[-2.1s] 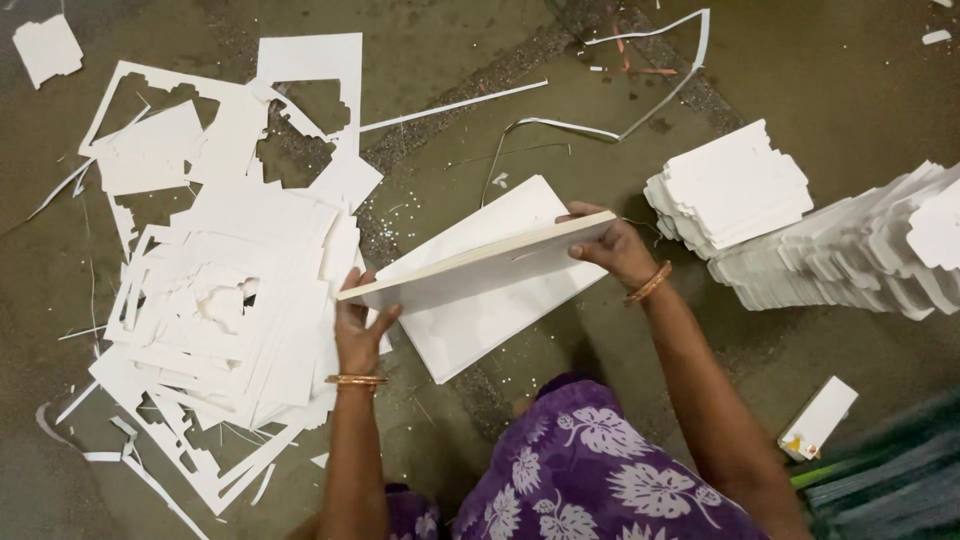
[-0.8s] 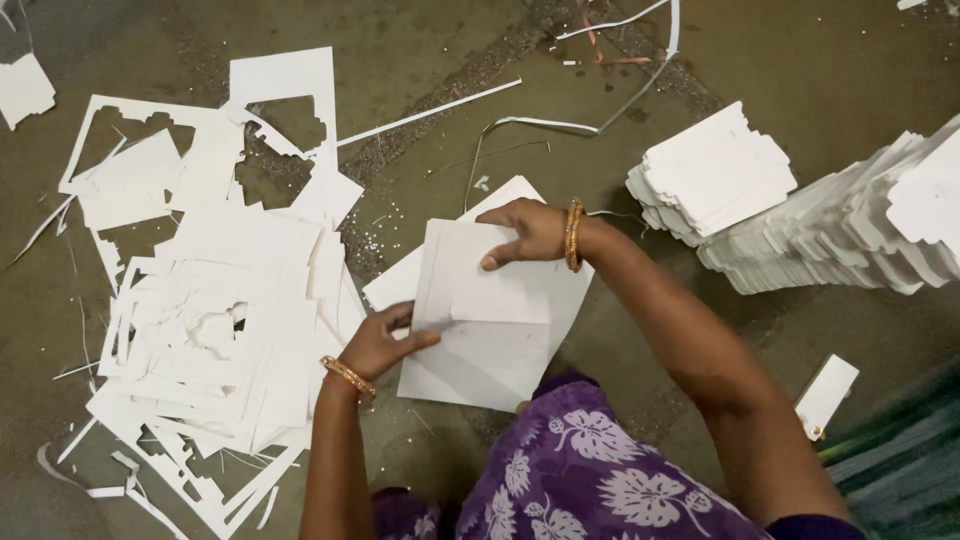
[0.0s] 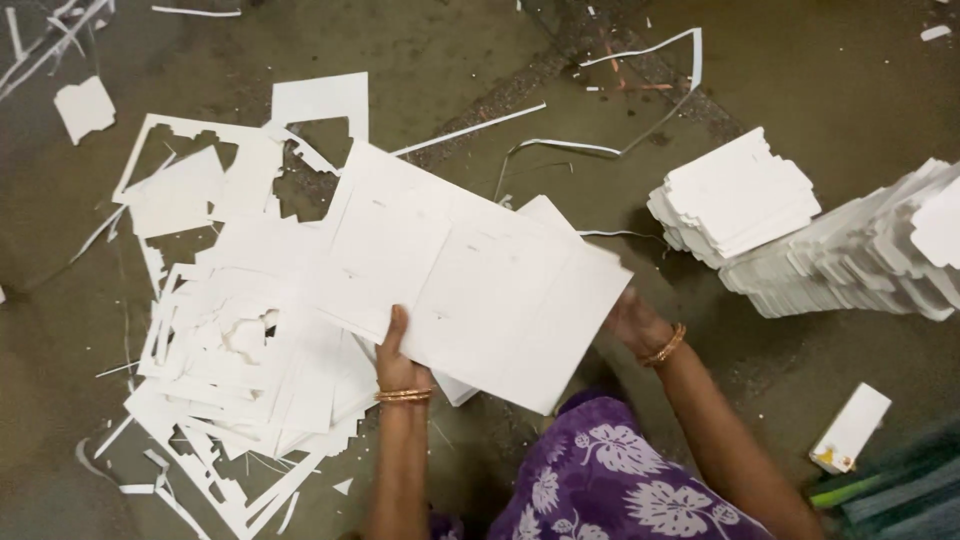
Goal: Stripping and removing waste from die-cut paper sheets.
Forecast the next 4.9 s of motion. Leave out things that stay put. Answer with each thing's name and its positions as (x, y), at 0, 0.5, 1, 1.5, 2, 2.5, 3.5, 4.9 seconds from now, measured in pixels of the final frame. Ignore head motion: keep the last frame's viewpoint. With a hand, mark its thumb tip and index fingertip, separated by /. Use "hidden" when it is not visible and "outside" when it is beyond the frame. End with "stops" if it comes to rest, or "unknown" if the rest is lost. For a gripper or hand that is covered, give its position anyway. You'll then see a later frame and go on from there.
thin batch of white die-cut sheets: (465, 278) (473, 278) (489, 280) (493, 281) (517, 320) (545, 324) (522, 343) (522, 343)
bundle of white carton blanks: hidden hidden hidden hidden hidden (501, 383) (503, 357) (541, 305)
left hand: (405, 309)/(402, 293) (403, 311)/(407, 296) (396, 335)/(388, 321) (430, 329)/(417, 321) (451, 363)/(455, 340) (483, 377)/(496, 350) (479, 331)/(481, 338) (500, 331)/(451, 287)
right hand: (622, 289)/(586, 272) (582, 295)/(572, 270) (593, 265)/(588, 252) (571, 263)/(574, 247) (600, 234)/(600, 236) (582, 225)/(585, 247) (506, 352)/(511, 341) (554, 315)/(549, 301)

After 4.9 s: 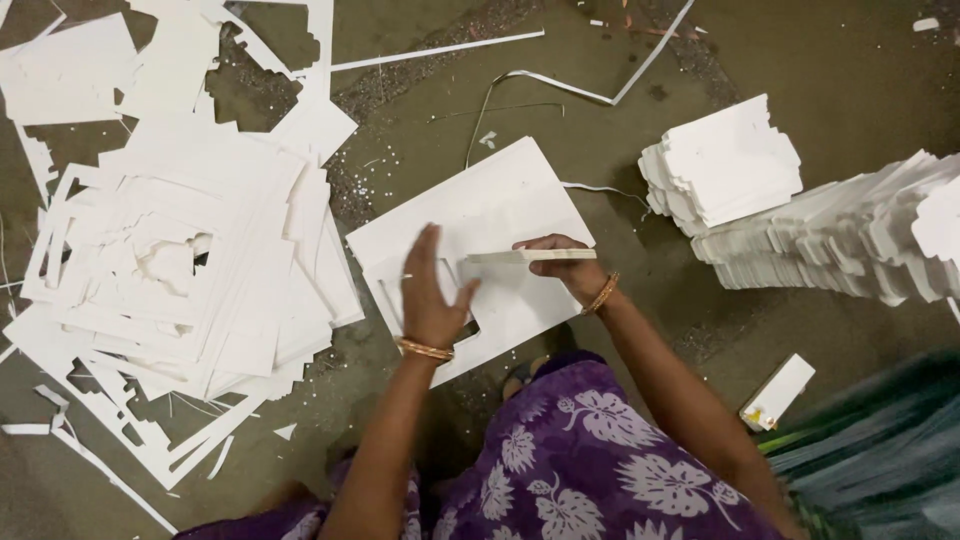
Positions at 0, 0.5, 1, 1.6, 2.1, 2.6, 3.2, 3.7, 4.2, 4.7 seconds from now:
thin batch of white die-cut sheets: (495, 297) (495, 297) (495, 297) (495, 297) (503, 274) (499, 284) (484, 265) (504, 282) (543, 257) (531, 229)
bundle of white carton blanks: (528, 258) (528, 227) (541, 216) (732, 161) (736, 150) stops
bundle of white carton blanks: hidden hidden hidden hidden hidden hidden hidden hidden (485, 328) (470, 294)
left hand: (477, 281)/(429, 228) (491, 262)/(482, 254) (497, 262)/(484, 249) (475, 302)/(432, 283) (465, 292)/(426, 287) (459, 285)/(419, 280) (460, 280)/(432, 245) (466, 305)/(463, 282) (463, 317)/(489, 304) (468, 288)/(459, 269)
right hand: (534, 269)/(531, 254) (529, 258)/(531, 240) (560, 272)/(550, 270) (693, 199)/(668, 213) (566, 264)/(579, 254) (562, 297)/(554, 276) (533, 254)/(536, 218) (567, 224)/(560, 231) (537, 204)/(540, 242) (545, 199)/(555, 235)

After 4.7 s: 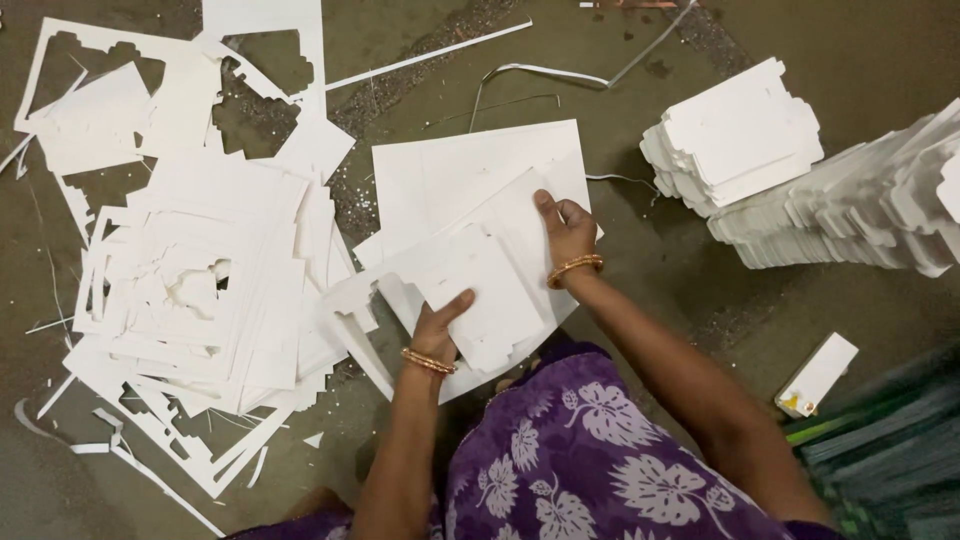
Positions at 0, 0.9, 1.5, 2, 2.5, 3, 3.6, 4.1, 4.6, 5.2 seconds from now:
thin batch of white die-cut sheets: (502, 233) (402, 266) (414, 267) (433, 268) (452, 311) (452, 311) (452, 311) (452, 311) (463, 264) (408, 236)
bundle of white carton blanks: (473, 297) (460, 291) (480, 298) (496, 352) (380, 258) (458, 258) (458, 259) (600, 157) (744, 129) (742, 124)
left hand: (467, 292)/(461, 272) (466, 288)/(459, 277) (481, 298)/(474, 285) (488, 349)/(486, 323) (375, 259)/(355, 242) (453, 274)/(427, 253) (446, 271)/(443, 262) (495, 330)/(470, 297) (463, 330)/(475, 288) (441, 244)/(443, 206)
right hand: (539, 195)/(554, 230) (445, 270)/(455, 249) (452, 258)/(457, 259) (459, 227)/(469, 244) (469, 221)/(462, 189) (481, 259)/(465, 238) (507, 279)/(500, 273) (625, 216)/(626, 200) (726, 176)/(764, 167) (642, 246)/(688, 209)

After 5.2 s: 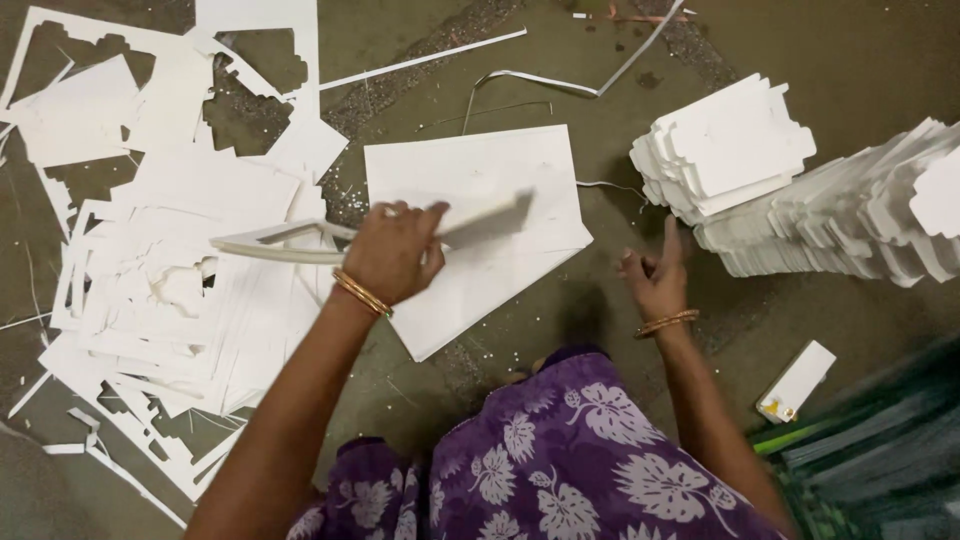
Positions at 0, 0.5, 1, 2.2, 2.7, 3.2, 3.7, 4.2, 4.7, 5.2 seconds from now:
thin batch of white die-cut sheets: (405, 237) (21, 101) (173, 291) stops
thick stack of white die-cut sheets: (473, 285) (473, 285) (473, 285) (451, 254) (451, 250) (463, 249) (466, 281) (463, 291) (535, 242) (488, 278)
left hand: (434, 246)/(437, 209) (53, 207)/(42, 189) (328, 338)/(322, 298) (397, 313)/(360, 313) (411, 303)/(367, 307) (421, 291)/(353, 267) (449, 306)/(437, 283) (476, 292)/(445, 240) (442, 275)/(417, 267) (433, 283)/(417, 283)
right hand: (631, 253)/(677, 218) (604, 265)/(636, 227) (572, 242)/(590, 212) (539, 204)/(546, 182) (535, 204)/(559, 187) (526, 233)/(532, 216) (553, 260)/(544, 240) (536, 250)/(551, 182) (537, 250)/(555, 213) (529, 249)/(507, 240)

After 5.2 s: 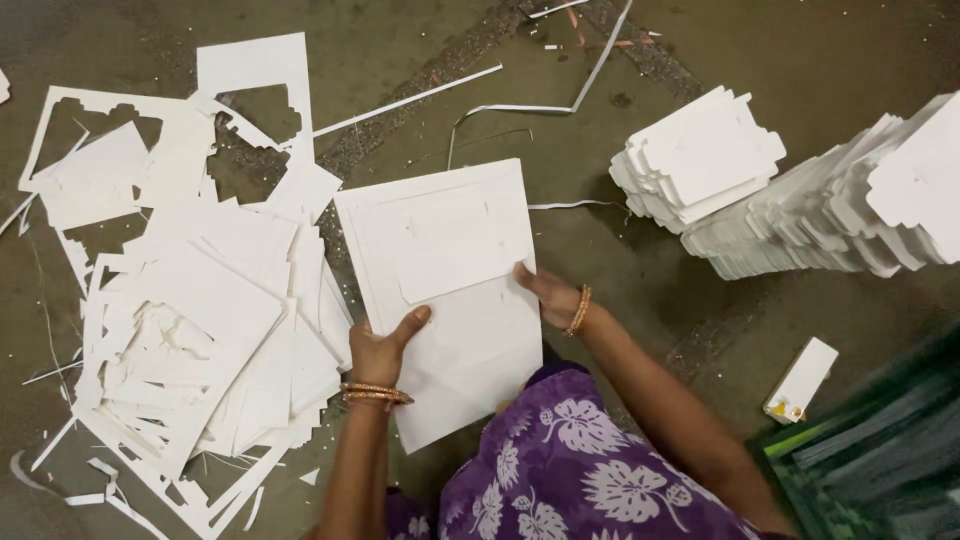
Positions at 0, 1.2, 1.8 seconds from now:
thick stack of white die-cut sheets: (447, 300) (439, 248) (484, 292)
left hand: (425, 308)/(411, 309) (415, 325)/(397, 299) (426, 316)/(408, 296)
right hand: (519, 268)/(499, 260) (466, 259)/(465, 227) (478, 301)/(485, 277)

